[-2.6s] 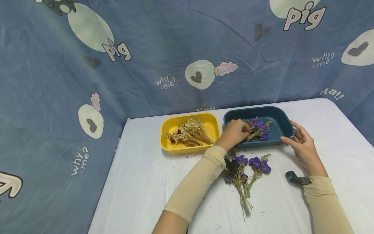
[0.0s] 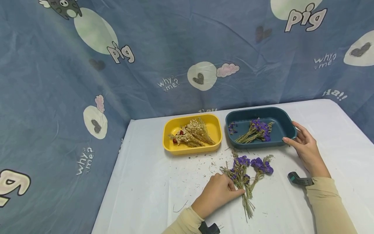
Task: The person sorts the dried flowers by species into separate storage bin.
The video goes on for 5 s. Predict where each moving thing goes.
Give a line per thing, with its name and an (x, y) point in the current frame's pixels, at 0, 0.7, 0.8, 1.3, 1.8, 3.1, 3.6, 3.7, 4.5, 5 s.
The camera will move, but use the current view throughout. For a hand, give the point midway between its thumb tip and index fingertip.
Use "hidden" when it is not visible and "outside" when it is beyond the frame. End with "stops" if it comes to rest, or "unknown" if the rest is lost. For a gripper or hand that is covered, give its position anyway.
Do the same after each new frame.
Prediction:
purple dried flower bunch: (241, 187) (231, 183) (231, 183) (229, 181) (225, 176) (226, 168) (225, 168) (225, 168) (227, 160) (230, 148)
left hand: (235, 193) (224, 187) (224, 186) (224, 184) (220, 176) (220, 172) (220, 171) (220, 171) (221, 163) (223, 151)

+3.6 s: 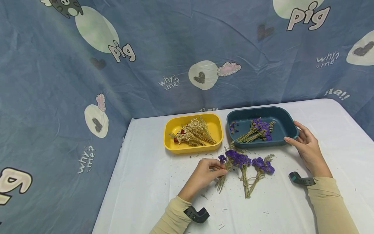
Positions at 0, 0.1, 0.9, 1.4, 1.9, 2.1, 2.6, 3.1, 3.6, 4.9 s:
purple dried flower bunch: (226, 168) (226, 167) (228, 159) (231, 148) (238, 137) (242, 135) (252, 129) (262, 126) (261, 133) (264, 137)
left hand: (221, 170) (220, 170) (221, 163) (224, 150) (230, 138) (235, 135) (244, 128) (253, 126) (254, 134) (249, 134)

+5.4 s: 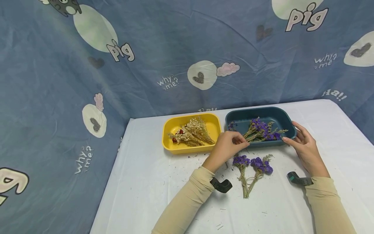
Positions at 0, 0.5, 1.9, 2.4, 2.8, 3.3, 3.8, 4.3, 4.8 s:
purple dried flower bunch: (243, 174) (243, 174) (241, 172) (243, 171) (243, 170) (240, 167) (238, 166) (236, 157) (238, 141)
left hand: (242, 145) (235, 167) (234, 174) (235, 175) (236, 174) (232, 172) (229, 171) (227, 161) (228, 146)

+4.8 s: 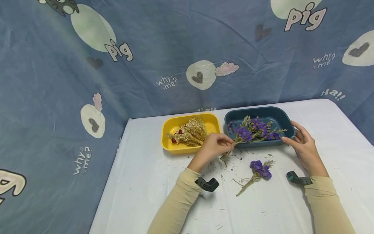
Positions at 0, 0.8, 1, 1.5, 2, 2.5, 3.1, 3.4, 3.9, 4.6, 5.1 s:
purple dried flower bunch: (237, 141) (247, 129) (250, 127) (257, 129) stops
left hand: (228, 146) (239, 131) (241, 129) (248, 132) (246, 134) (246, 133) (243, 136) (242, 146) (245, 171) (245, 181) (246, 182)

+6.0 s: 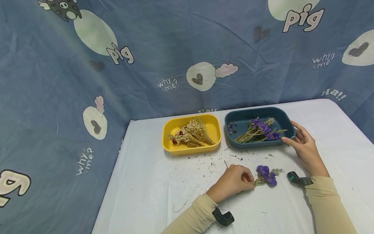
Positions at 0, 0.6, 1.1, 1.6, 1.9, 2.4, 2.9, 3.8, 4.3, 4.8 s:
purple dried flower bunch: (259, 181) (261, 184) (262, 184) (259, 179) (256, 173) (251, 161) (246, 139) (249, 120) (250, 119) (249, 124)
left hand: (247, 184) (248, 185) (251, 187) (248, 183) (244, 177) (240, 165) (236, 146) (240, 124) (241, 123) (238, 127)

